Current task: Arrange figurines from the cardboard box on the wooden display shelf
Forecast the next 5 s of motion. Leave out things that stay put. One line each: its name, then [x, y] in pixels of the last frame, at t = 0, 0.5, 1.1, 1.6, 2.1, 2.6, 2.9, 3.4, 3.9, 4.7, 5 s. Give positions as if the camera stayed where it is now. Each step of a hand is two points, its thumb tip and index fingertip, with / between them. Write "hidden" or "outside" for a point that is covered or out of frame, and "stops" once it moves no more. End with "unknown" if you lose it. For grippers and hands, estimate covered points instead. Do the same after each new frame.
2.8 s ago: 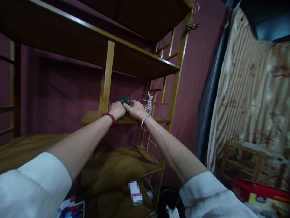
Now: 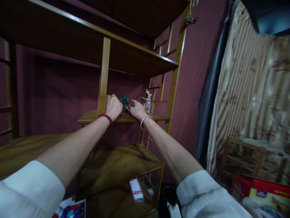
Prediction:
left hand: [118, 102]/[117, 99] [132, 108]/[133, 111] [132, 124]/[133, 126] [120, 115]/[122, 116] [123, 112]/[123, 111] [124, 111]/[122, 111] [123, 109]/[121, 110] [121, 110]/[119, 109] [121, 111]/[119, 111] [136, 148]/[136, 149] [129, 156]/[130, 157]
right hand: [130, 107]/[130, 101] [133, 106]/[131, 100] [133, 111]/[131, 105] [127, 108]/[130, 106] [126, 110]/[131, 110] [128, 111]/[130, 110] [129, 111]/[131, 110] [129, 112]/[131, 111] [129, 112]/[131, 111] [136, 111]/[134, 107] [138, 116]/[133, 112]

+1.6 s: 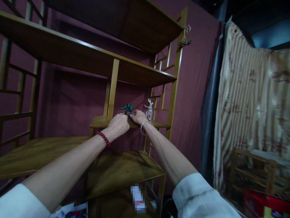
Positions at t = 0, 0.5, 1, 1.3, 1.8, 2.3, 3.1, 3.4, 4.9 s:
left hand: [125, 122]/[127, 122] [127, 119]/[127, 118] [127, 118]/[126, 118] [127, 117]/[125, 117] [126, 117]/[124, 116] [125, 118]/[124, 117] [138, 152]/[139, 153] [133, 159]/[133, 160] unknown
right hand: [130, 115]/[133, 113] [130, 117]/[134, 117] [131, 118]/[133, 117] [132, 118]/[134, 117] [132, 119]/[134, 118] [132, 119]/[134, 118] [139, 119]/[137, 114] [141, 123]/[136, 120] unknown

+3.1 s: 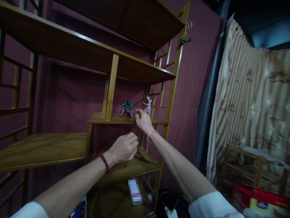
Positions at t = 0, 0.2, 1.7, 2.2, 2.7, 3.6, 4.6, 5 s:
left hand: [137, 147]/[137, 148] [131, 154]/[131, 155] unknown

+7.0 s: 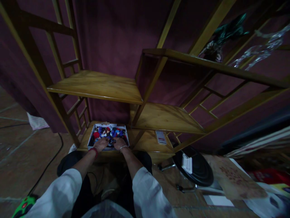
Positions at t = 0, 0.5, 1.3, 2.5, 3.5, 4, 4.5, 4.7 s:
left hand: [109, 139]/[109, 143] [110, 137]/[109, 141] [102, 141]/[103, 139] [99, 139]/[102, 134] [103, 139]/[103, 140] [103, 138]/[103, 140] stops
right hand: [112, 143]/[112, 140] [111, 145]/[110, 141] [113, 144]/[113, 139] [113, 142]/[112, 138] [112, 132]/[111, 127] [108, 129]/[107, 126] [110, 129]/[108, 128] [111, 129]/[109, 127]

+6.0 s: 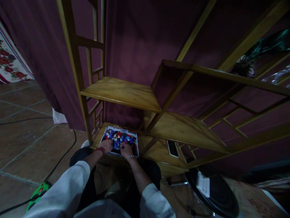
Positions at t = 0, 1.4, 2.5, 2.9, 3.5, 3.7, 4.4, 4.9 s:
left hand: [112, 145]/[112, 146] [111, 145]/[113, 144] [111, 144]/[114, 142] [114, 144]/[115, 145] [112, 143]/[114, 142] [114, 145]/[117, 141] [110, 140]/[112, 136] [113, 141]/[113, 139]

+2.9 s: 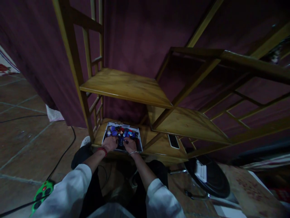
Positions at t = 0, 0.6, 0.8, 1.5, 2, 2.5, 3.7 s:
left hand: [117, 141]/[118, 142] [115, 141]/[117, 139] [117, 142]/[120, 138] [112, 138]/[114, 133] [116, 139]/[115, 136] stops
right hand: [124, 142]/[123, 140] [125, 141]/[125, 137] [122, 141]/[121, 138] [129, 146]/[127, 144] [124, 146]/[122, 141] [124, 144]/[122, 142] [125, 142]/[123, 141]

